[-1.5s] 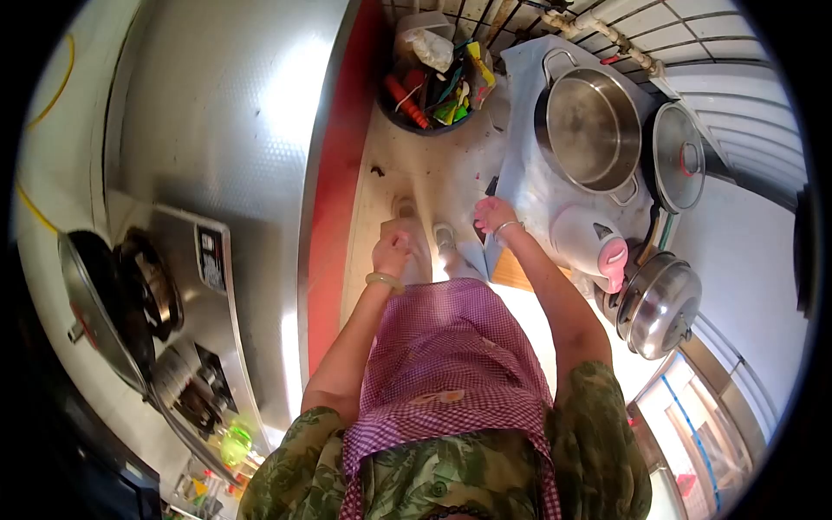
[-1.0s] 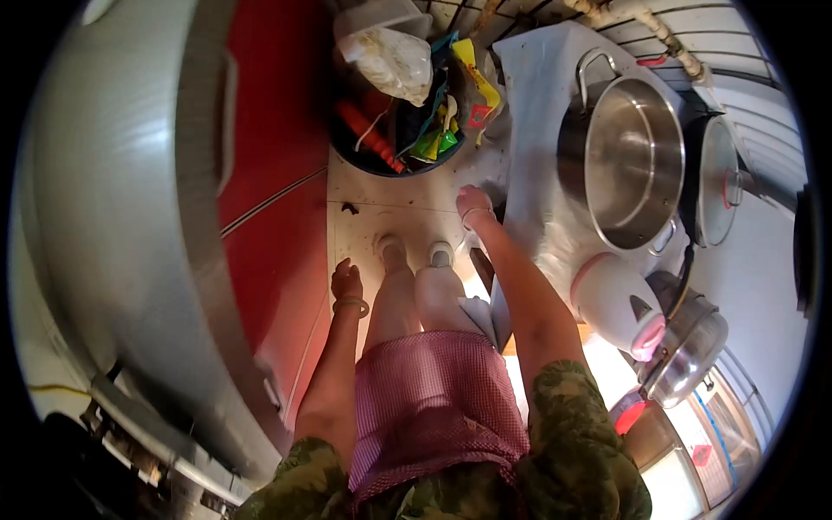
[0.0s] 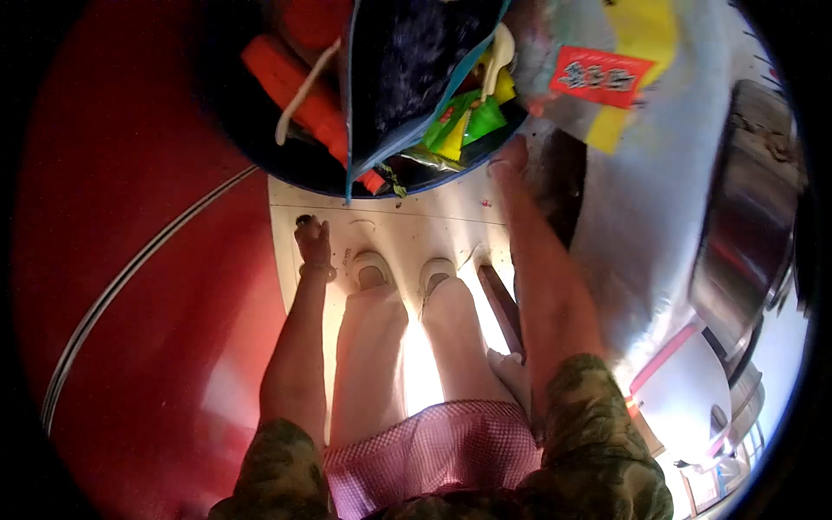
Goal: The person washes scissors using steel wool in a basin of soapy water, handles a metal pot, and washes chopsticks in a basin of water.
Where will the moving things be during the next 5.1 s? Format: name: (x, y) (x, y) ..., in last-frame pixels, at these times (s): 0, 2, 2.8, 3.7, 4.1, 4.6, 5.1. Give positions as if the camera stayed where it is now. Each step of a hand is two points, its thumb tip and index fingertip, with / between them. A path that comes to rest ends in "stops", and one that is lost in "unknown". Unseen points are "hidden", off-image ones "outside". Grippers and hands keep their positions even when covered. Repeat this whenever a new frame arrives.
left hand: (329, 223)/(320, 219) (492, 513)/(493, 509) outside (533, 511)/(532, 510) (545, 500)/(544, 500) (541, 500)/(542, 496) (539, 519)/(540, 515)
right hand: (496, 128)/(494, 124) outside outside outside outside outside outside

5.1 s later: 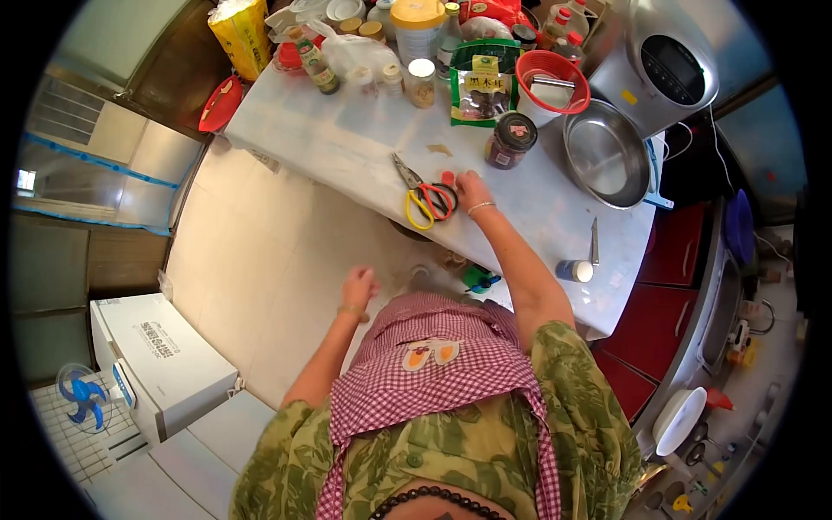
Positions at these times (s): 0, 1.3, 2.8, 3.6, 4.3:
scissors with red and yellow handles: (417, 195) (375, 168) (374, 167) (410, 262) (562, 401)
black scissors: (438, 196) (438, 196) (431, 194) (496, 324) (589, 517)
small red bottle cap: (447, 178) (447, 177) (476, 181) stops
left hand: (372, 273)/(371, 273) (352, 181)/(348, 180) (369, 189)/(363, 181) (409, 288)/(408, 282) (553, 420)/(547, 417)
right hand: (458, 188)/(456, 186) (443, 179)/(450, 173) (448, 211)/(453, 207) (500, 346)/(505, 352) (589, 518)/(584, 518)

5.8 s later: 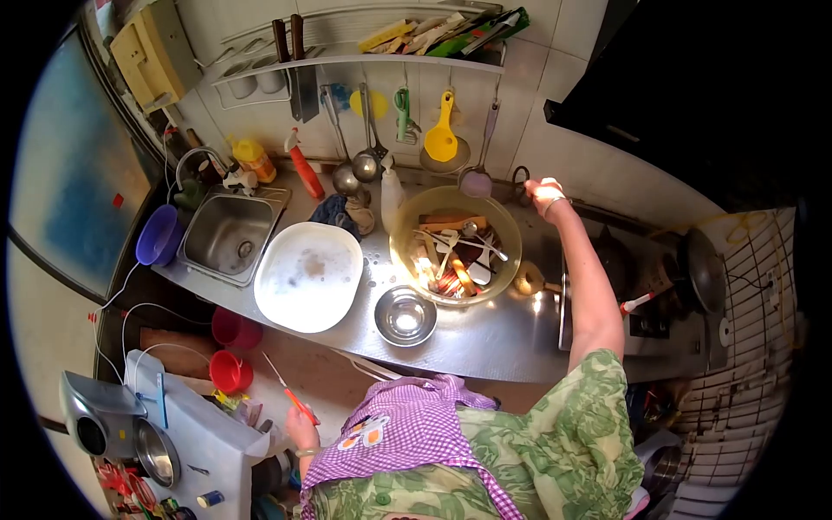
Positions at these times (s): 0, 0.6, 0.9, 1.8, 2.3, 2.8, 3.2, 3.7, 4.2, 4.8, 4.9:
scissors with red and yellow handles: (290, 394) (283, 417) (281, 422) (284, 436) (276, 434) (280, 446) (278, 438) (281, 436) (278, 429) stops
black scissors: (521, 186) (542, 208) (531, 241) hidden hidden hidden hidden hidden hidden (531, 253) (530, 253)
metal spatula: (481, 164) (481, 164) (481, 164) (491, 179) (419, 184) (407, 182) (401, 185) (417, 177) (402, 160) stops
left hand: (305, 407)/(307, 413) (299, 425)/(302, 426) (298, 428)/(301, 430) (299, 440)/(303, 447) (291, 437)/(296, 446) (297, 450)/(302, 456) (292, 440)/(298, 449) (297, 441)/(301, 449) (293, 431)/(297, 438) stops
right hand: (525, 182)/(531, 190) (546, 203)/(546, 213) (534, 239)/(530, 243) (478, 134)/(487, 136) (400, 123)/(408, 130) (395, 118)/(402, 128) (395, 122)/(403, 131) (399, 122)/(411, 130) (527, 200)/(531, 199) (537, 253)/(541, 258) (537, 254)/(541, 260)

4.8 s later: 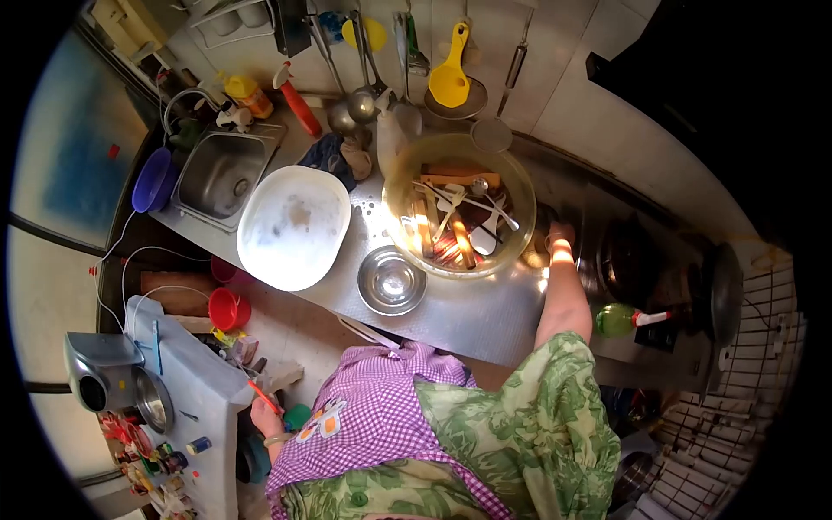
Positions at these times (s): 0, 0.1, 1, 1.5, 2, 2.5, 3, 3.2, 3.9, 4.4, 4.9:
scissors with red and yellow handles: (256, 389) (257, 388) (264, 364) (260, 363) (320, 284) (357, 277) (336, 312) (321, 325) (280, 300) (236, 255) (233, 241)
black scissors: (547, 221) (546, 220) (563, 128) (515, 65) stops
left hand: (267, 396)/(271, 397) (269, 396)/(273, 397) (275, 377)/(279, 381) (275, 374)/(277, 377) (307, 306)/(299, 308) (330, 293)/(328, 294) (326, 324)/(324, 320) (321, 334)/(316, 330) (283, 324)/(271, 318) (235, 270)/(228, 262) (230, 251)/(229, 240)
right hand: (553, 223)/(557, 230) (554, 225)/(556, 231) (571, 111)/(577, 107) (531, 35)/(534, 34) (365, 250)/(361, 240) (366, 260)/(372, 249) (332, 299)/(337, 291) (318, 303)/(325, 296) (458, 314)/(456, 306) (291, 232)/(279, 215) (295, 240)/(294, 216)

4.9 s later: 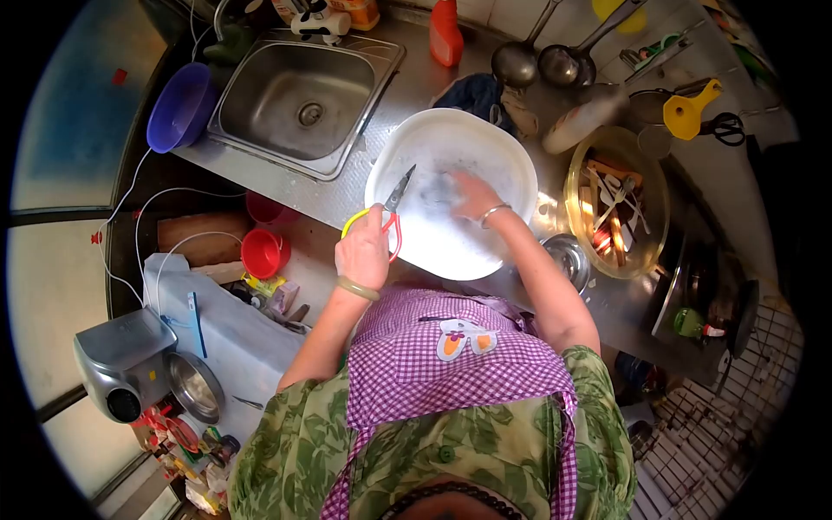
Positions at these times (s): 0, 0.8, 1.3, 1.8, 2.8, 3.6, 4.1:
scissors with red and yellow handles: (386, 214) (384, 232) (383, 233) (384, 239) (389, 238) (388, 234) (383, 229)
gray steel wool scrubber: (442, 195) (395, 221) (435, 200) (406, 209) (415, 196) (440, 179) (442, 174)
left hand: (381, 230)/(377, 213) (383, 245)/(380, 217) (378, 252)/(370, 221) (383, 253)/(381, 220) (386, 254)/(379, 218) (381, 251)/(377, 217) (377, 249)/(375, 218)
right hand: (454, 209)/(450, 176) (421, 214)/(406, 197) (435, 215)/(435, 180) (414, 204)/(418, 186) (424, 192)/(430, 176) (440, 193)/(448, 165) (435, 185)/(451, 162)

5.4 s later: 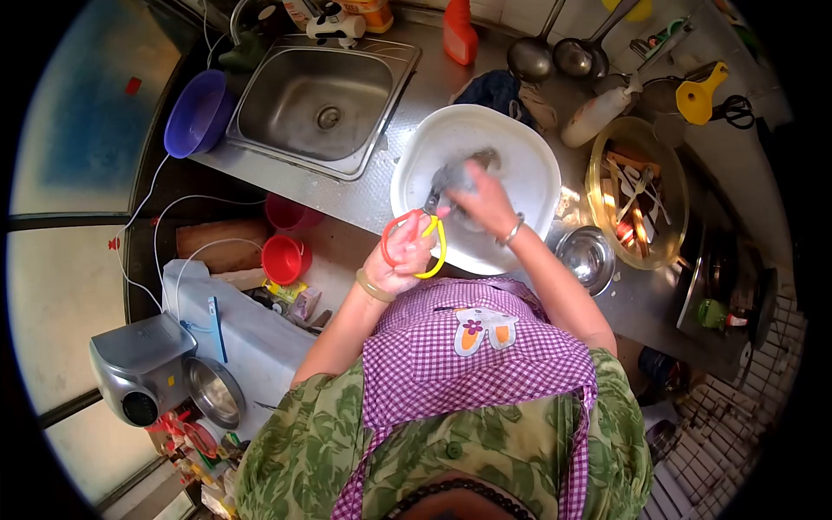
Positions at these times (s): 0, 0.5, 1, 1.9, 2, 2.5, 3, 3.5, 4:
scissors with red and yellow handles: (425, 221) (417, 238) (421, 227) (420, 230) (426, 229) (429, 229) (426, 232) (399, 232) (422, 211)
gray steel wool scrubber: (454, 178) (436, 195) (445, 176) (436, 188) (453, 165) (462, 163) (475, 159) (494, 155) (451, 190)
left hand: (417, 219)/(442, 214) (418, 228)/(441, 227) (421, 223)/(445, 223) (421, 225)/(446, 225) (423, 227)/(448, 225) (433, 233)/(450, 228) (431, 235)/(447, 232) (401, 241)/(426, 230) (428, 213)/(428, 231)
right hand: (453, 188)/(464, 162) (436, 203)/(444, 177) (436, 194)/(445, 176) (438, 196)/(445, 179) (450, 180)/(458, 162) (461, 168)/(476, 154) (476, 161)/(491, 142) (490, 160)/(509, 143) (452, 204)/(451, 181)

